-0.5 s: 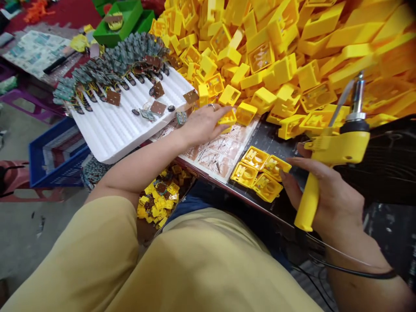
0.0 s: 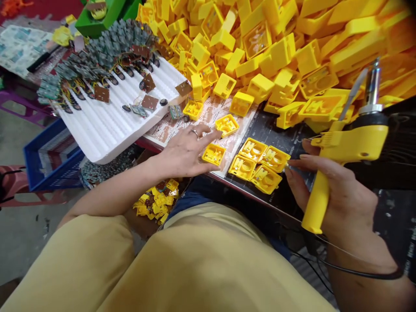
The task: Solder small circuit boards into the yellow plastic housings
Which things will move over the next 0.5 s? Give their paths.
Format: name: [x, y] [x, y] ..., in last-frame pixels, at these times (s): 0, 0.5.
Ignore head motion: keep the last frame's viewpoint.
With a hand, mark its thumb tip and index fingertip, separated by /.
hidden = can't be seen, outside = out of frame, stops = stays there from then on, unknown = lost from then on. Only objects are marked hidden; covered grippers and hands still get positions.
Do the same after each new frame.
yellow soldering gun: [348, 146] [363, 151]
left hand: [221, 170]/[221, 137] [226, 129]/[223, 107]
right hand: [284, 173]/[298, 159] [289, 176]/[307, 162]

